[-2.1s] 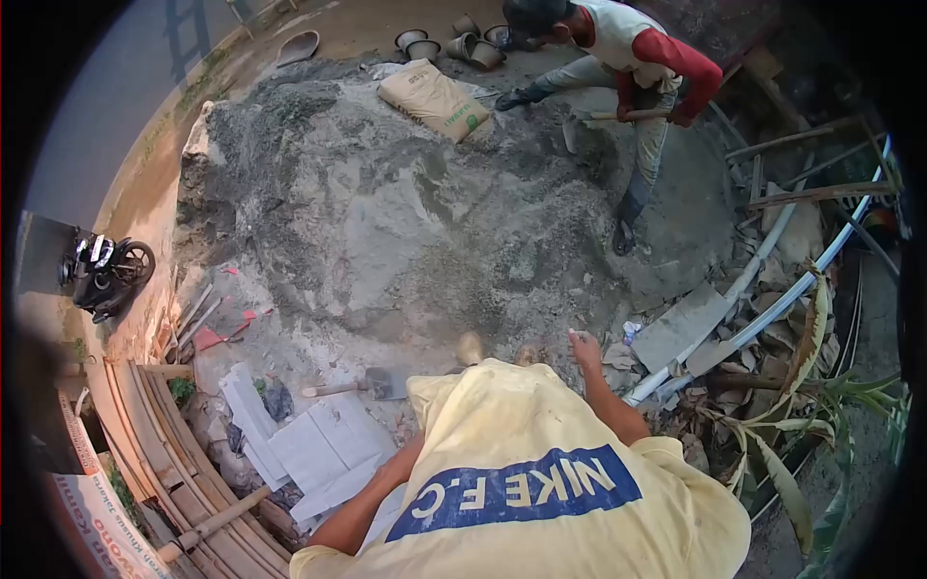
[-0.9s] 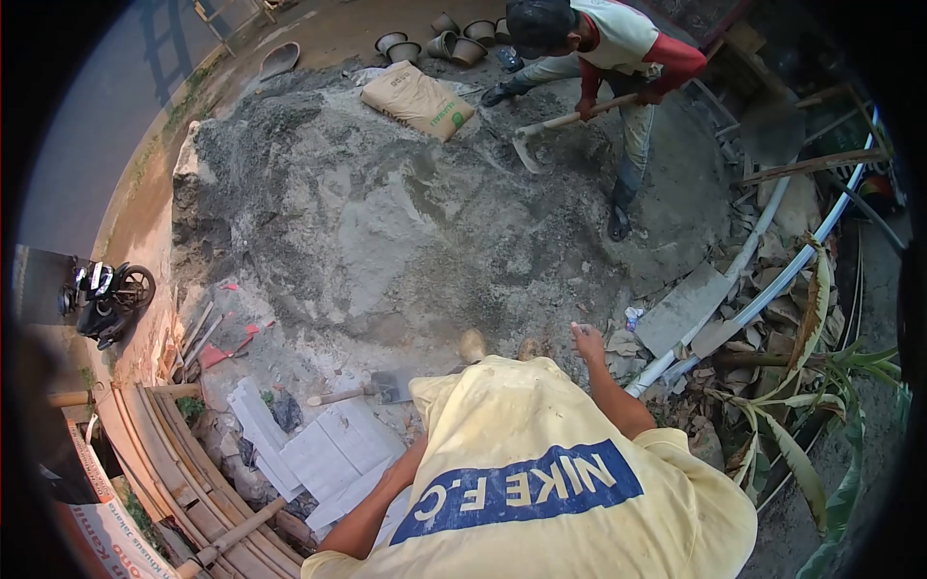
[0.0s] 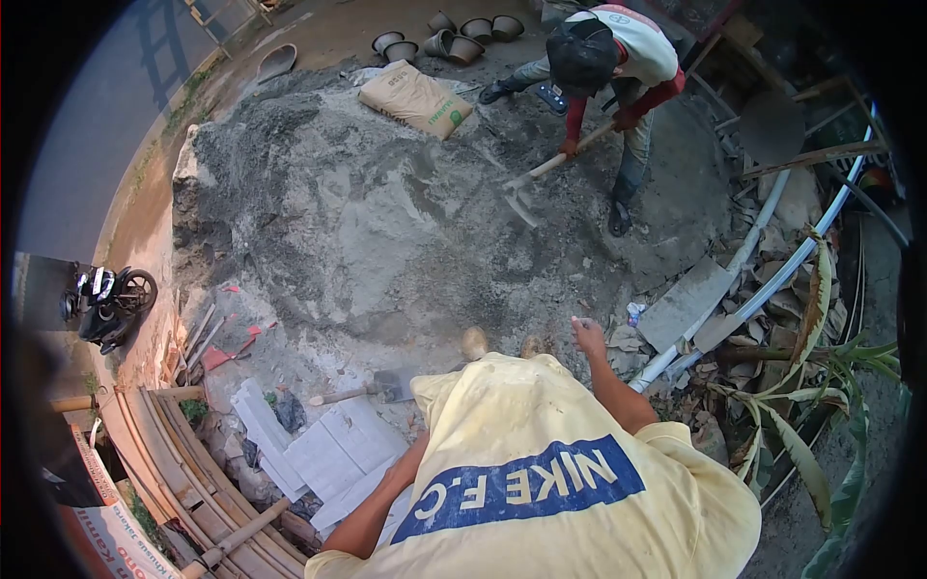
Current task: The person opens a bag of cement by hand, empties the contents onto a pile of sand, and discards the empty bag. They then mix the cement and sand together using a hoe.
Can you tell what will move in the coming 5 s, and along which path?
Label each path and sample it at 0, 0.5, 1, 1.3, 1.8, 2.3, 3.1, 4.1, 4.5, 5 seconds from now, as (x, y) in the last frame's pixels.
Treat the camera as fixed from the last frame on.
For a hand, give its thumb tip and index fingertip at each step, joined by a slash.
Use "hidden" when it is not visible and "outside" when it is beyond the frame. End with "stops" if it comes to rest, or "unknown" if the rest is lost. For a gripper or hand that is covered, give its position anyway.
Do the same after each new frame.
right hand: (573, 318)/(575, 325) (572, 317)/(575, 324) (572, 319)/(575, 326) (571, 317)/(574, 324) (571, 317)/(574, 324) (587, 300)/(587, 309) (658, 210)/(658, 218) (638, 186)/(639, 195) (610, 146)/(612, 156) (578, 126)/(583, 135)

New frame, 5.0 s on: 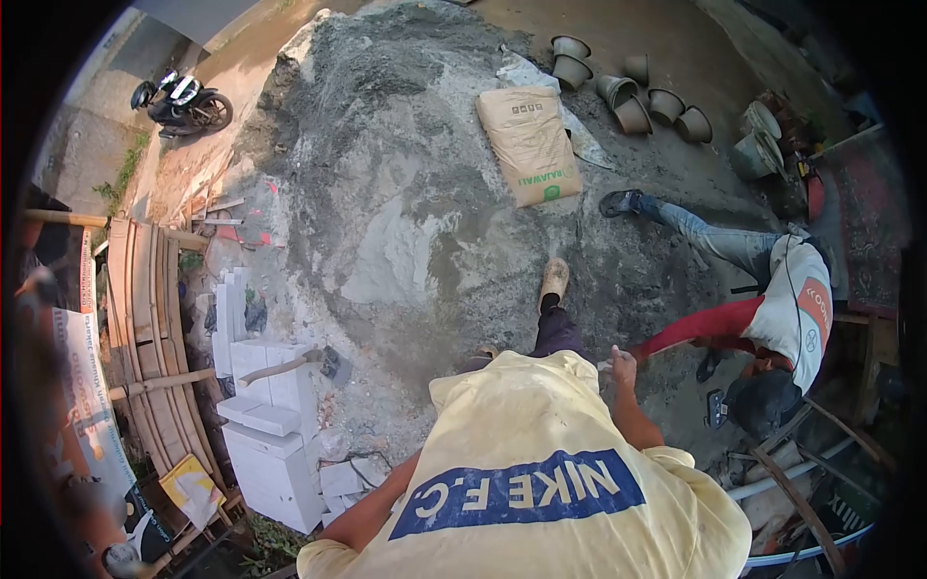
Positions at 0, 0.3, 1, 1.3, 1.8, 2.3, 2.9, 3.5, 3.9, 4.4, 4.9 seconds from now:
brown paper cement bag: (529, 143) (529, 143) (529, 143) (526, 134) (526, 163) (525, 160) (503, 200) (493, 216) (501, 214) (494, 206) (494, 206)
left hand: (460, 465)/(461, 440) (526, 386)/(519, 365) (465, 120)/(449, 126) (503, 67)/(486, 66) (511, 91)/(498, 95) (499, 104)/(484, 111) (452, 184)/(446, 193) (497, 150)/(479, 160) (477, 163)/(462, 163) (495, 190)/(476, 175) (486, 188)/(473, 176)
right hand: (613, 346)/(613, 352) (634, 242)/(631, 249) (612, 200)/(610, 212) (575, 116)/(573, 128) (543, 84)/(556, 92) (536, 88)/(538, 96) (467, 136)/(470, 138) (563, 167)/(564, 184) (556, 160)/(563, 177) (513, 143)/(522, 145) (538, 153)/(555, 163)

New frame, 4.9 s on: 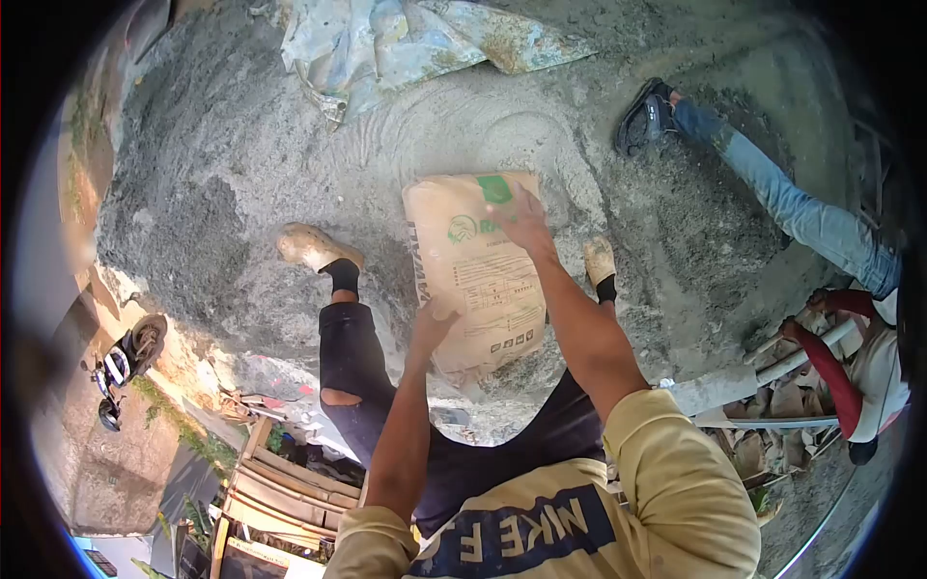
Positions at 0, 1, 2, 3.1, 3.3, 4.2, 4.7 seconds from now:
brown paper cement bag: (478, 271) (487, 296) stops
left hand: (462, 318)/(427, 290) (501, 534)/(498, 522) (587, 483)/(586, 478) (441, 543)/(436, 536) (441, 554)/(439, 545) (423, 517)/(408, 513) (427, 515)/(420, 515)
right hand: (489, 212)/(521, 183) (741, 384)/(743, 373) (593, 560)/(602, 548) (535, 508)/(540, 497) (482, 520)/(479, 511) (577, 482)/(576, 475) (579, 497)/(583, 491)

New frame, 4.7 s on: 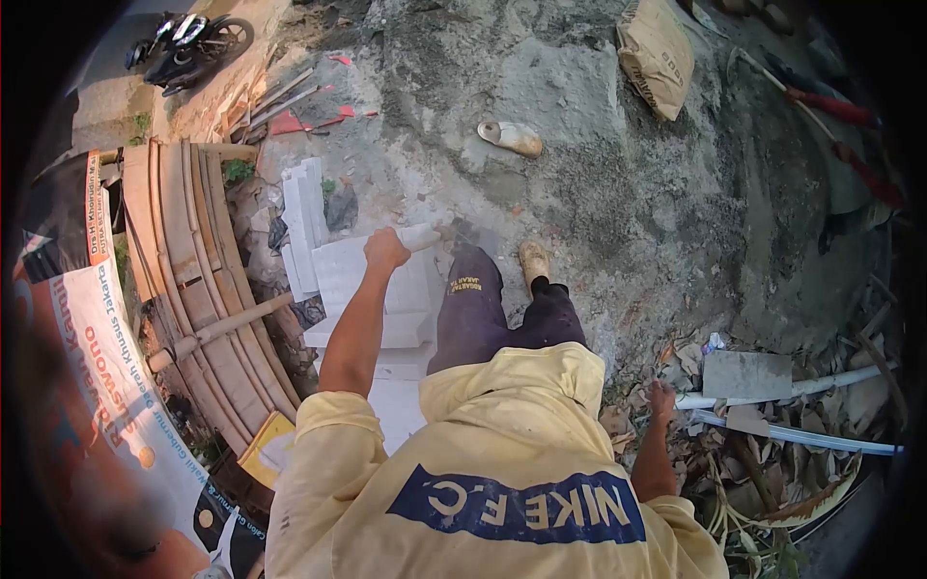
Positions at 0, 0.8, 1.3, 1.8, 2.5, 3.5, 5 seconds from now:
wooden-handled hoe: (422, 236) (421, 267) (424, 268) (427, 275) (425, 266) (418, 244) (420, 260)
dirty cream rubber clog: (510, 138) (510, 138) (507, 148) (480, 171) (460, 181) (491, 215) (491, 215)
left hand: (403, 247)/(390, 243) (411, 277)/(393, 273) (412, 272)/(396, 268) (412, 282)/(393, 279) (409, 272)/(391, 271) (413, 234)/(392, 236) (410, 264)/(394, 269)
right hand: (654, 377)/(653, 379) (491, 156)/(492, 154) (499, 140)/(502, 145) (475, 151)/(471, 156) (474, 175)/(468, 173) (664, 284)/(664, 289) (592, 270)/(596, 275)

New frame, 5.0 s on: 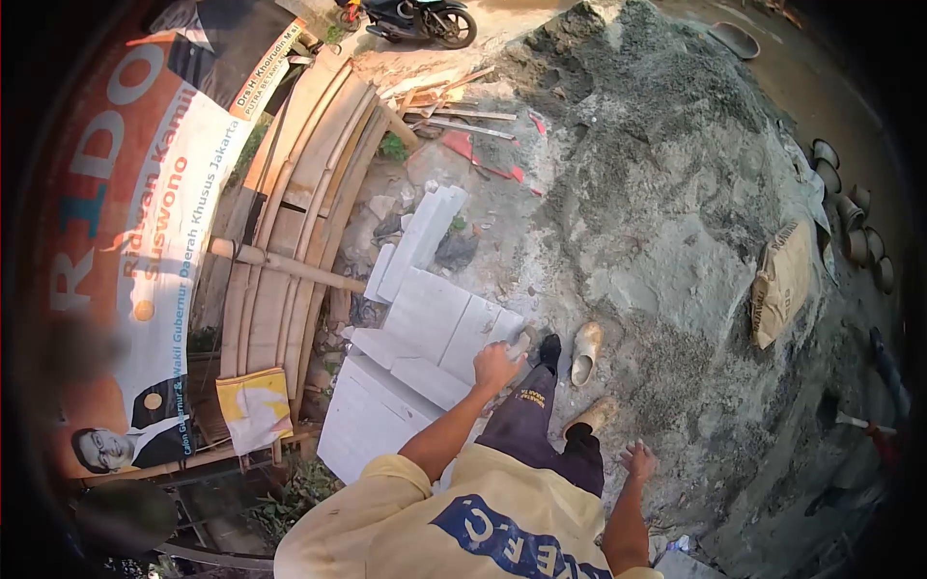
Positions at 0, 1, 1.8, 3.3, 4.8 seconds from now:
wooden-handled hoe: (514, 352) (545, 334) (537, 396) hidden hidden
dirty cream rubber clog: (585, 353) (608, 348) (623, 571) (706, 556) (763, 437)
left hand: (522, 359)/(504, 353) (508, 379)/(500, 365) (493, 366)/(491, 367) (596, 376)/(594, 348) (758, 436)/(778, 409)
right hand: (641, 444)/(639, 448) (613, 366)/(605, 365) (630, 572)/(614, 573) (680, 563)/(683, 555) (721, 519)/(735, 508)

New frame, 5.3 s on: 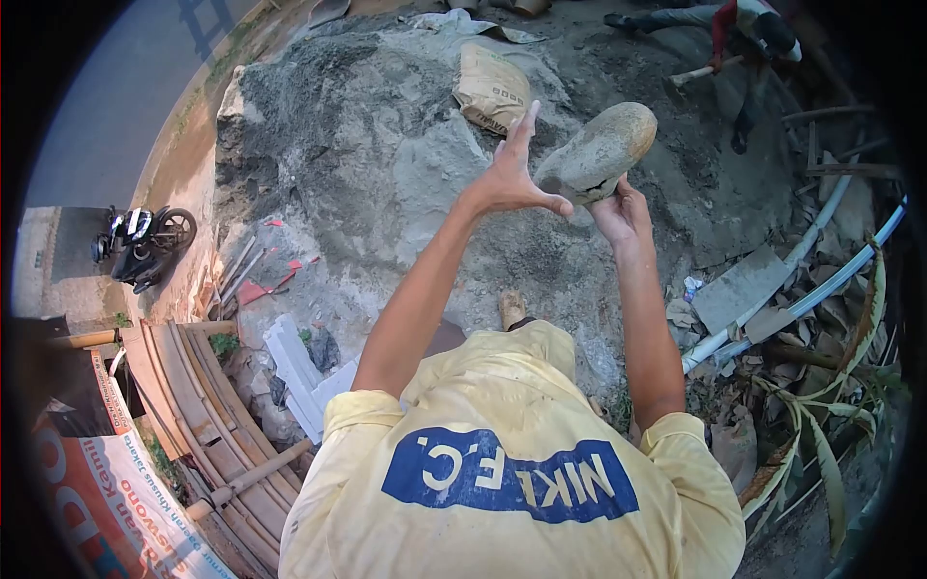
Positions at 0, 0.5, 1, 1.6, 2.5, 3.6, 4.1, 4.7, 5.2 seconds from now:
dirty cream rubber clog: (597, 153) (704, 266) (640, 399) (665, 382) (730, 264) (653, 198) (653, 198) hidden hidden
left hand: (571, 213)/(535, 108) (577, 204)/(584, 233) (323, 263)/(332, 264) (415, 188)/(420, 191) (583, 236)/(560, 235) (469, 334)/(464, 347) (403, 337)/(404, 349) (473, 254)/(470, 265) (489, 306)/(489, 315)
right hand: (624, 173)/(604, 162) (701, 287)/(696, 269) (665, 420)/(649, 422) (673, 414)/(659, 416) (730, 296)/(721, 307) (648, 242)/(645, 249) (678, 271)/(669, 275) (689, 325)/(682, 328) (700, 269)/(695, 273)

